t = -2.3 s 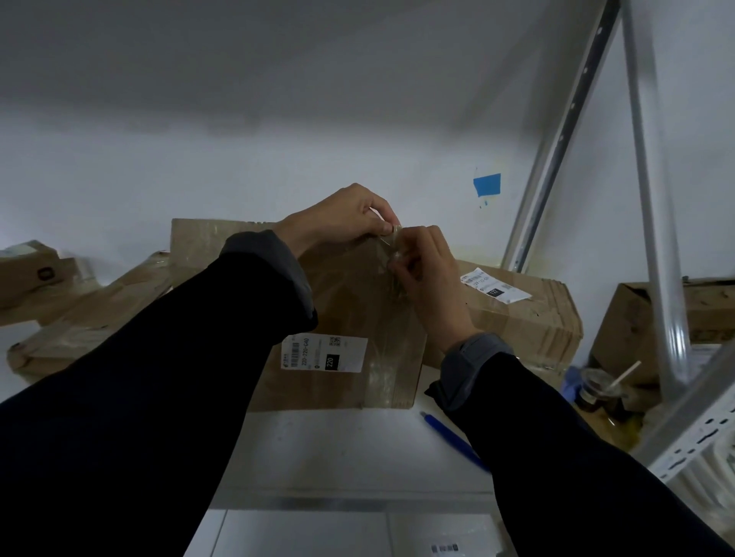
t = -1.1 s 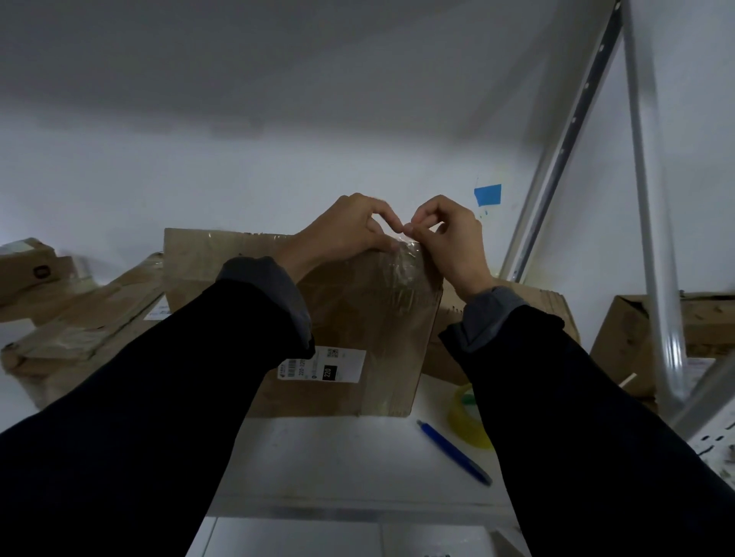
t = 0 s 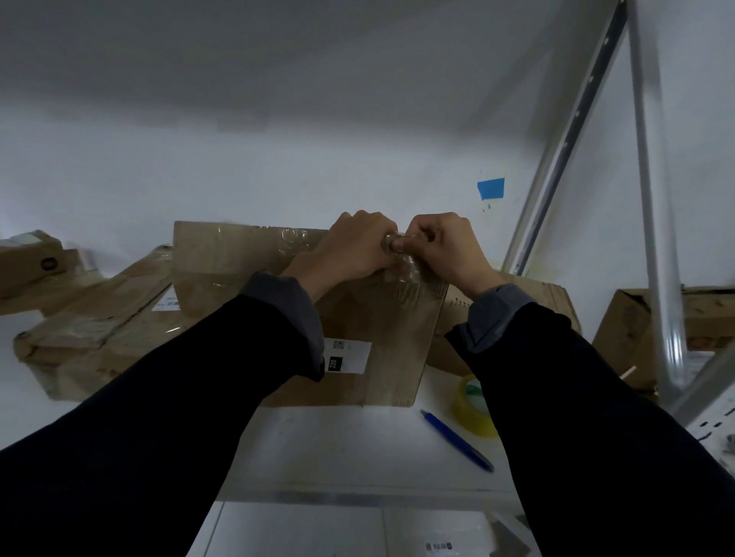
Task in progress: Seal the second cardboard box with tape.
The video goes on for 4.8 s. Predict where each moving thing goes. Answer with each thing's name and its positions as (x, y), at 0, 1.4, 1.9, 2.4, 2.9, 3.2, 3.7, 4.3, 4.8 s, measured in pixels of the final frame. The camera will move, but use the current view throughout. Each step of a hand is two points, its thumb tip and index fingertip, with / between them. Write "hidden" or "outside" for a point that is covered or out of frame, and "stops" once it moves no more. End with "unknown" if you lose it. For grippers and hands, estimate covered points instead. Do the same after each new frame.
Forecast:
yellow tape roll: (474, 407) (482, 408) (490, 419) (455, 425) (396, 434) (363, 431) (310, 442) (255, 430) (253, 423)
left hand: (408, 263)/(383, 255) (405, 292)/(400, 257) (404, 363)/(398, 362) (432, 398)/(412, 358) (366, 376)/(365, 380) (336, 388)/(342, 376) (291, 404)/(293, 407) (262, 402)/(255, 402) (239, 401)/(247, 395)
right hand: (395, 240)/(410, 251) (451, 411)/(460, 404) (476, 411)/(470, 414) (447, 403)/(451, 400) (380, 400)/(375, 395) (354, 410)/(349, 393) (320, 430)/(313, 406) (267, 412)/(270, 419) (266, 407)/(269, 411)

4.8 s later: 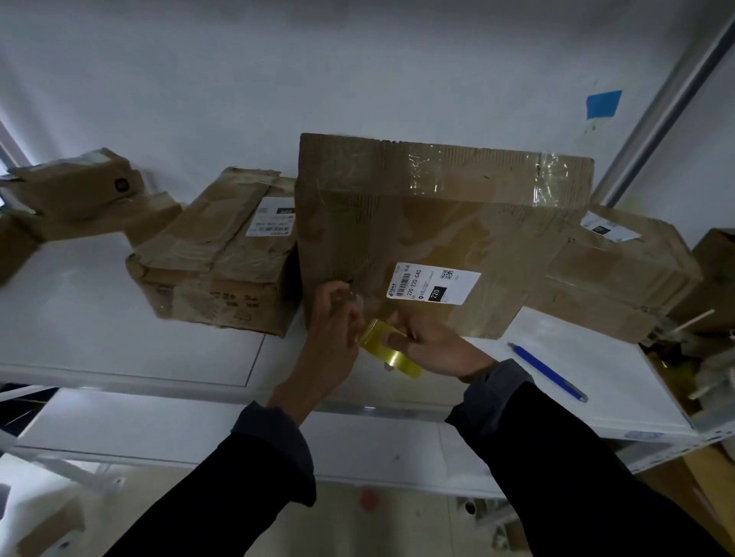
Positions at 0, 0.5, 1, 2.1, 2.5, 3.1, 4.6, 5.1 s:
yellow tape roll: (390, 349) (404, 350) (425, 356) (430, 357) (432, 360) (431, 360) (431, 359) (432, 353)
blue pen-style cutter: (548, 372) (548, 372) (548, 372) (451, 338) (447, 335) (443, 332) (445, 332) (450, 329)
left hand: (347, 327)/(358, 322) (381, 311)/(375, 295) (424, 353)/(441, 291) (419, 355)/(435, 304) (420, 352)/(437, 303) (420, 352)/(436, 302) (422, 351)/(434, 302) (427, 356)/(436, 304)
right hand: (381, 333)/(382, 337) (389, 330)/(400, 330) (459, 335)/(455, 348) (443, 339)/(432, 330) (439, 332)/(426, 322) (437, 328)/(426, 323) (435, 335)/(429, 325) (448, 325)/(439, 313)

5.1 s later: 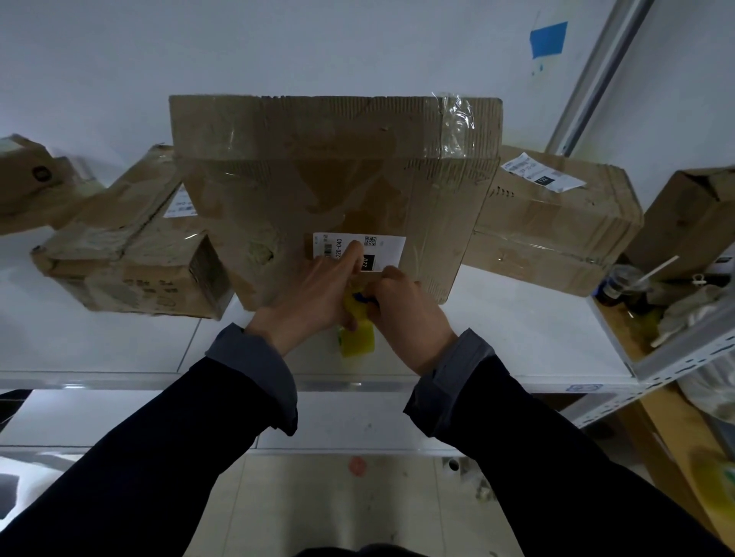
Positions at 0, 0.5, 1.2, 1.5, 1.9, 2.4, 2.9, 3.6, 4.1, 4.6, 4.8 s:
yellow tape roll: (356, 325) (356, 324) (355, 327) (355, 327) (351, 324) (344, 324) (348, 326) (344, 328) stops
blue pen-style cutter: (366, 299) (425, 321) (445, 323) stops
strip of clear tape: hidden hidden hidden hidden hidden hidden hidden (310, 284) (297, 291) stops
left hand: (353, 328)/(356, 274) (362, 334)/(351, 278) (349, 295)/(346, 273) (343, 285)/(345, 268) (343, 292)/(346, 273) (327, 283)/(327, 265) (328, 284)/(320, 268) (313, 268)/(291, 256) (273, 275)/(277, 266) (266, 284)/(271, 271) (266, 284)/(271, 269)
right hand: (372, 294)/(366, 283) (431, 322)/(429, 322) (362, 334)/(372, 316) (361, 336)/(369, 320) (354, 320)/(362, 294) (350, 322)/(354, 306) (349, 328)/(361, 295) (348, 329)/(353, 293) (349, 332)/(353, 298) stops

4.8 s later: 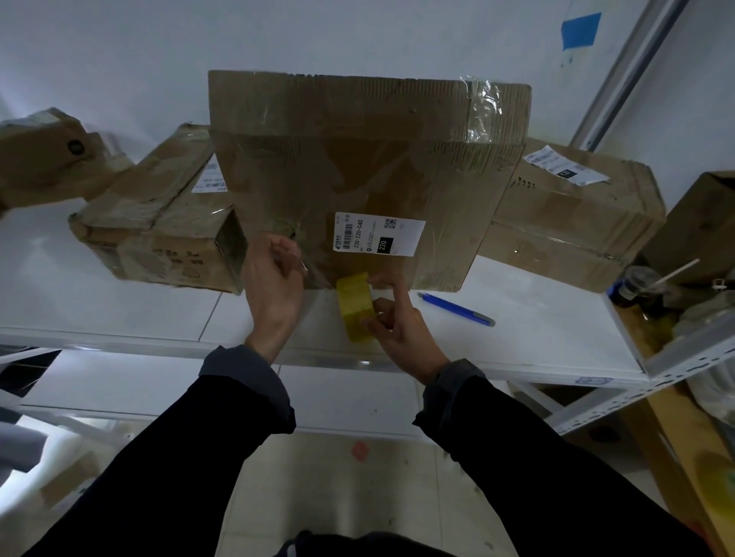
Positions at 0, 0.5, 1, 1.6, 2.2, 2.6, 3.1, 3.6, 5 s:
yellow tape roll: (356, 307) (361, 310) (367, 311) (372, 313) (379, 307) (375, 309) (381, 311) (452, 321) (457, 318)
strip of clear tape: (314, 272) (320, 274) (317, 288) hidden hidden hidden hidden (422, 303) (271, 252)
left hand: (288, 260)/(294, 245) (296, 271)/(303, 261) (286, 286)/(295, 270) (349, 293)/(353, 283) (380, 290)/(379, 293) (367, 275)/(365, 275) (378, 282)/(375, 280) (431, 267)/(434, 250) (264, 239)/(250, 191)
right hand: (364, 313)/(370, 281) (371, 323)/(380, 291) (374, 325)/(386, 292) (376, 323)/(387, 290) (385, 308)/(395, 271) (383, 304)/(386, 301) (389, 310)/(405, 295) (452, 340)/(454, 314) (278, 260)/(281, 259)

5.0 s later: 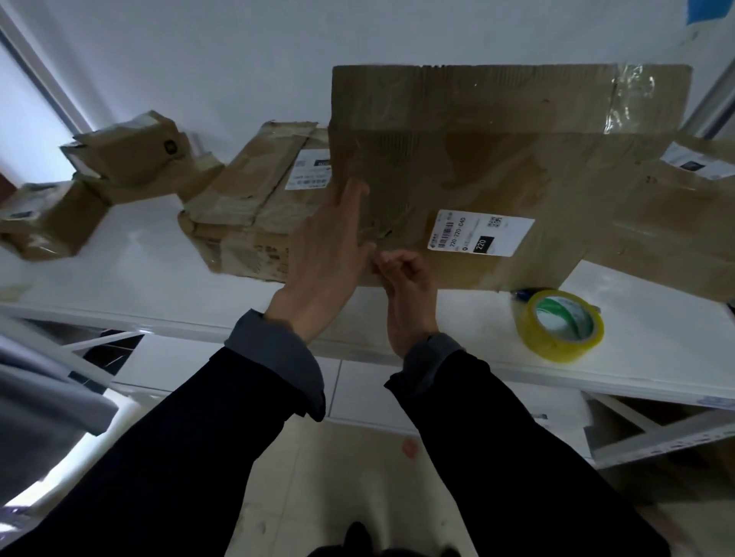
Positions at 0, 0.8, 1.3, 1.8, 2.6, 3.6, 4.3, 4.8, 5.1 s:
yellow tape roll: (560, 325) (560, 325) (560, 325) (560, 325) (560, 325) (560, 325) (557, 322) (532, 323) (528, 326)
strip of clear tape: (377, 250) (385, 232) (380, 224) (375, 222) (379, 230) (383, 223) stops
left hand: (372, 238)/(362, 189) (399, 236)/(323, 159) (386, 210)/(330, 156) (386, 201)/(333, 135) (386, 207)/(331, 140) (378, 219)/(332, 151) (414, 257)/(381, 226) (519, 329)/(521, 290) (517, 312)/(518, 300)
right hand: (379, 259)/(384, 258) (385, 242)/(386, 245) (381, 235)/(382, 238) (374, 237)/(385, 233) (385, 253)/(401, 270) (404, 260)/(406, 278) (505, 341)/(543, 318) (525, 320)/(528, 314) (517, 325)/(518, 314)

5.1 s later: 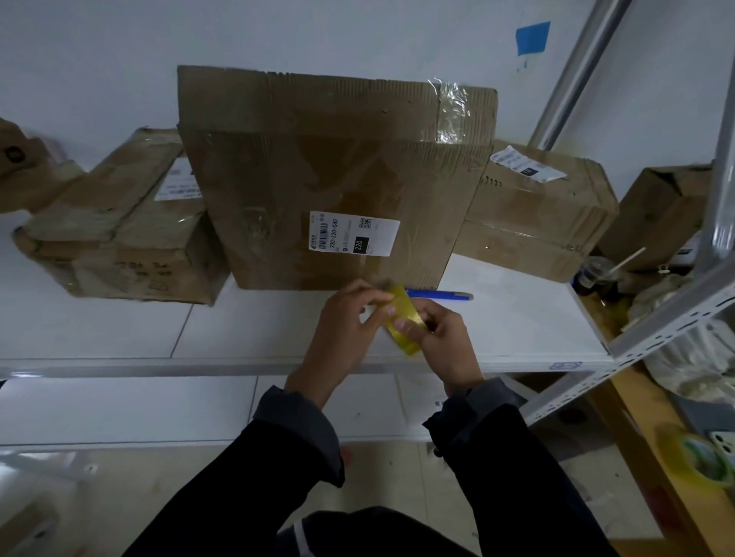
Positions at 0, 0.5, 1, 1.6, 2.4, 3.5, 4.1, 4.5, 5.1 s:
yellow tape roll: (403, 319) (391, 319) (370, 303) (382, 311) stops
blue pen-style cutter: (439, 295) (439, 295) (439, 295) (450, 298) (420, 297) (404, 291) (442, 287) (406, 293) (396, 290)
left hand: (391, 307)/(393, 295) (358, 290)/(356, 290) (330, 249)/(326, 250) (383, 310)/(376, 247) (372, 303)/(376, 244) (374, 304)/(383, 247) stops
right hand: (395, 319)/(395, 309) (385, 326)/(390, 320) (364, 289)/(366, 294) (416, 289)/(408, 296) (424, 294)/(427, 293) (404, 285)/(400, 281) (446, 282)/(444, 276) (407, 291)/(395, 275) (393, 281)/(379, 269)

